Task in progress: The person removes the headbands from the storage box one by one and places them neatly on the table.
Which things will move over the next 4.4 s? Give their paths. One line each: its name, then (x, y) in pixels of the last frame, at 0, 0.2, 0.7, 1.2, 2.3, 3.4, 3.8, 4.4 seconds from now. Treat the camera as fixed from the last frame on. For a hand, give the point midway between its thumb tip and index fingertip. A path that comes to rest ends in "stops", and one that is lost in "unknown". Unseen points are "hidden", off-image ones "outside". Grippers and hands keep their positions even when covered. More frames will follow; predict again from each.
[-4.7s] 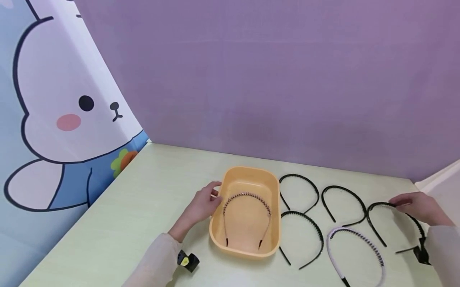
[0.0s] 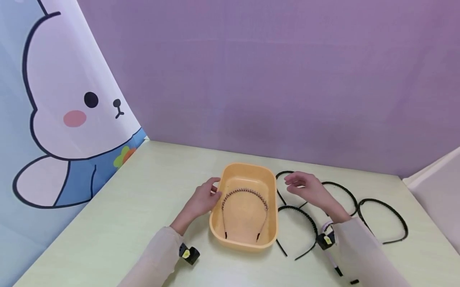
right hand: (285, 185) (280, 184) (269, 181) (258, 181) (248, 187) (250, 193) (247, 191) (245, 186)

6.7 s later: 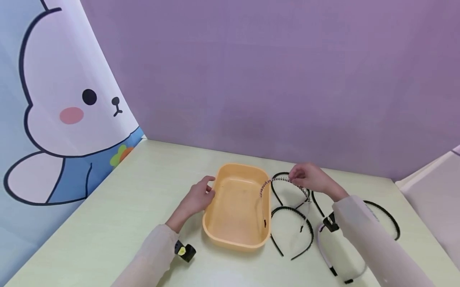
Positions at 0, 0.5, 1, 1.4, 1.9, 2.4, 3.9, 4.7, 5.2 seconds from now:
thin pale toothed headband with dark tips: (285, 201) (298, 204) (311, 207) (322, 210) (333, 215) (345, 223) (391, 257) (407, 270) (403, 268)
right hand: (290, 181) (300, 185) (312, 188) (322, 191) (331, 197) (344, 205) (386, 237) (404, 249) unknown

